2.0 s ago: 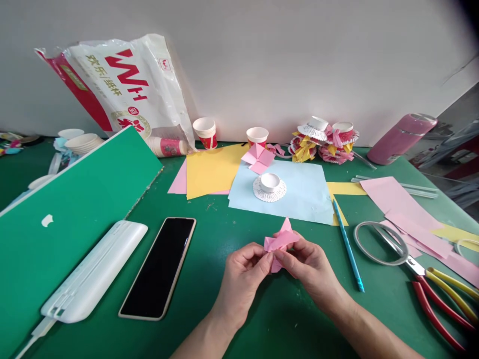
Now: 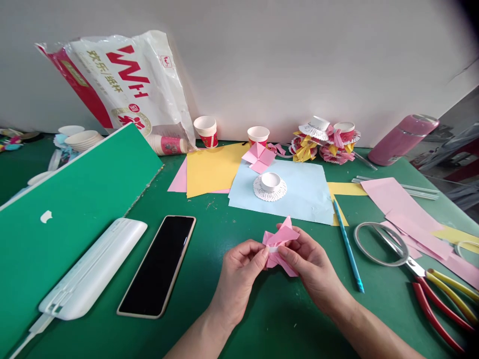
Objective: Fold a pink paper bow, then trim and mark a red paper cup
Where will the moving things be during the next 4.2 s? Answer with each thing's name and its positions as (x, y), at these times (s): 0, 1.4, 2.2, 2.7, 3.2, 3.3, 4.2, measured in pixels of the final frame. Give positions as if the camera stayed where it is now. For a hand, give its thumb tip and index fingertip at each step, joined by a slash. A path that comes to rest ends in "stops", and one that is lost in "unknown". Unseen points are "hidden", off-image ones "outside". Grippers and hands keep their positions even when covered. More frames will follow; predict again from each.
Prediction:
pink folded paper bow: (279, 247) (280, 252) (281, 255) (285, 258) (286, 259) (284, 256) (280, 244)
left hand: (271, 248)/(274, 259) (272, 251)/(277, 262) (274, 251)/(277, 262) (278, 256)/(279, 261) (280, 257)/(283, 270) (278, 254)/(279, 267) (269, 246)/(277, 259)

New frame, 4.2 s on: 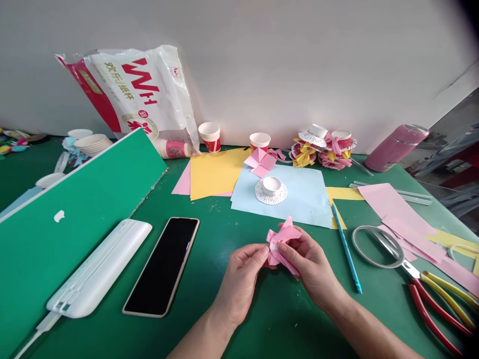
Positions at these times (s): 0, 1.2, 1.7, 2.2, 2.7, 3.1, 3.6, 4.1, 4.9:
pink folded paper bow: (281, 244) (279, 248) (280, 249) (278, 248) (281, 250) (281, 252) (281, 252) (282, 250) (269, 241)
left hand: (271, 246)/(279, 259) (271, 249)/(273, 260) (274, 249)/(275, 259) (271, 249)/(271, 262) (273, 254)/(275, 269) (274, 252)/(275, 268) (273, 252)/(275, 271) (273, 251)/(275, 273) (261, 253)/(265, 255)
right hand: (280, 242)/(278, 233) (280, 245)/(279, 228) (279, 245)/(282, 229) (277, 248)/(278, 230) (277, 251)/(280, 229) (276, 252)/(279, 228) (277, 252)/(277, 230) (281, 250)/(281, 229) (282, 258)/(283, 264)

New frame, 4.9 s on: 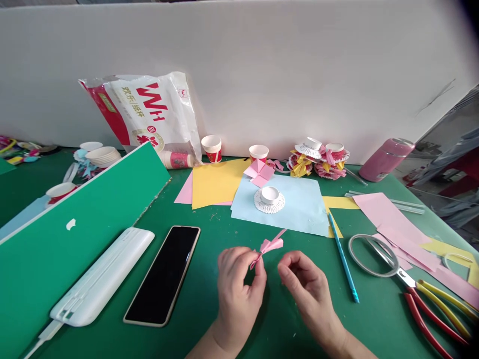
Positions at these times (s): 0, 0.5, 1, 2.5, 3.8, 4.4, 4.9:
pink folded paper bow: (267, 248) (276, 251) (276, 250) (282, 257) stops
left hand: (259, 261)/(263, 263) (264, 267)/(273, 265) (266, 268)/(275, 266) (271, 259)/(274, 272) (269, 269)/(273, 258) (270, 265)/(273, 265) (269, 263)/(274, 268)
right hand: (280, 266)/(281, 271) (273, 269)/(271, 273) (274, 268)/(273, 273) (277, 260)/(274, 266) (278, 260)/(273, 258) (276, 262)/(273, 260) (275, 262)/(273, 267)

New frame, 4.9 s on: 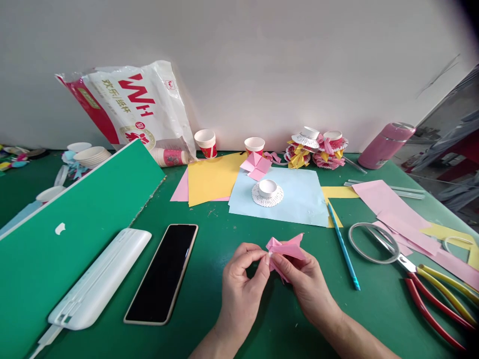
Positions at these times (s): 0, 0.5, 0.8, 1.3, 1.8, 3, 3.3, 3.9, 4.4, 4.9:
pink folded paper bow: (280, 252) (281, 251) (282, 251) (281, 251) (280, 252) (283, 249) (278, 251) (270, 250) (275, 251) (274, 250)
left hand: (268, 257)/(273, 262) (267, 253)/(272, 266) (270, 254)/(274, 261) (270, 254)/(273, 264) (268, 253)/(271, 266) (271, 256)/(270, 246) (272, 256)/(274, 261) (265, 258)/(270, 259) (267, 264)/(277, 261) (266, 266)/(278, 262)
right hand: (273, 256)/(272, 260) (274, 255)/(271, 258) (275, 254)/(271, 256) (275, 254)/(271, 259) (274, 256)/(273, 262) (282, 246)/(276, 243) (275, 253)/(270, 249) (282, 259)/(278, 257) (279, 261)/(273, 261) (278, 260)/(273, 264)

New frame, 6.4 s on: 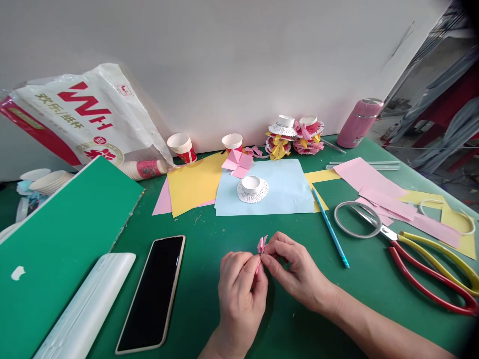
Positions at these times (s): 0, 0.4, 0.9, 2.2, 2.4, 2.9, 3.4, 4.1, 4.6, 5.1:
pink folded paper bow: (261, 248) (261, 251) (261, 249) (258, 256) (258, 256) (255, 258) (254, 255) (259, 257) (263, 262) (251, 255)
left hand: (257, 266)/(267, 262) (258, 266)/(267, 262) (258, 264)/(266, 259) (261, 258)/(263, 270) (261, 257)/(261, 273) (254, 255)/(256, 274) (253, 255)/(256, 269) (263, 260)/(261, 271) (270, 262)/(266, 252) (257, 254)/(261, 244)
right hand: (264, 256)/(267, 270) (266, 256)/(269, 271) (267, 258)/(269, 269) (267, 254)/(273, 265) (268, 253)/(274, 266) (269, 253)/(272, 264) (267, 249)/(272, 264) (265, 256)/(260, 249) (268, 248)/(273, 255) (259, 249)/(266, 255)

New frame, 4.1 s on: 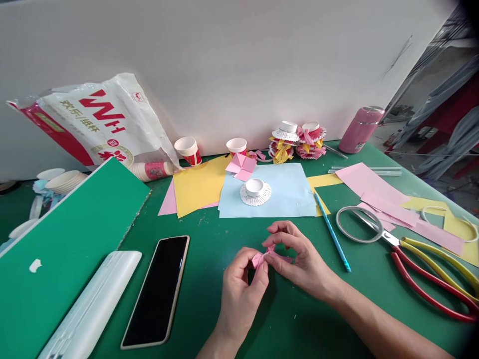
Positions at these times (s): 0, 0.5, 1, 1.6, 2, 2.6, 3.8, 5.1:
left hand: (266, 261)/(265, 271) (274, 262)/(269, 253) (260, 254)/(264, 245) (266, 259)/(271, 259) (265, 258)/(269, 260) (267, 258)/(272, 260) (267, 260)/(272, 262) (267, 260)/(273, 258)
right hand: (268, 256)/(263, 250) (271, 249)/(276, 256) (263, 249)/(270, 255) (269, 256)/(270, 264) (268, 257)/(263, 265) (269, 261)/(265, 268) (270, 260)/(261, 268) (269, 260)/(267, 270)

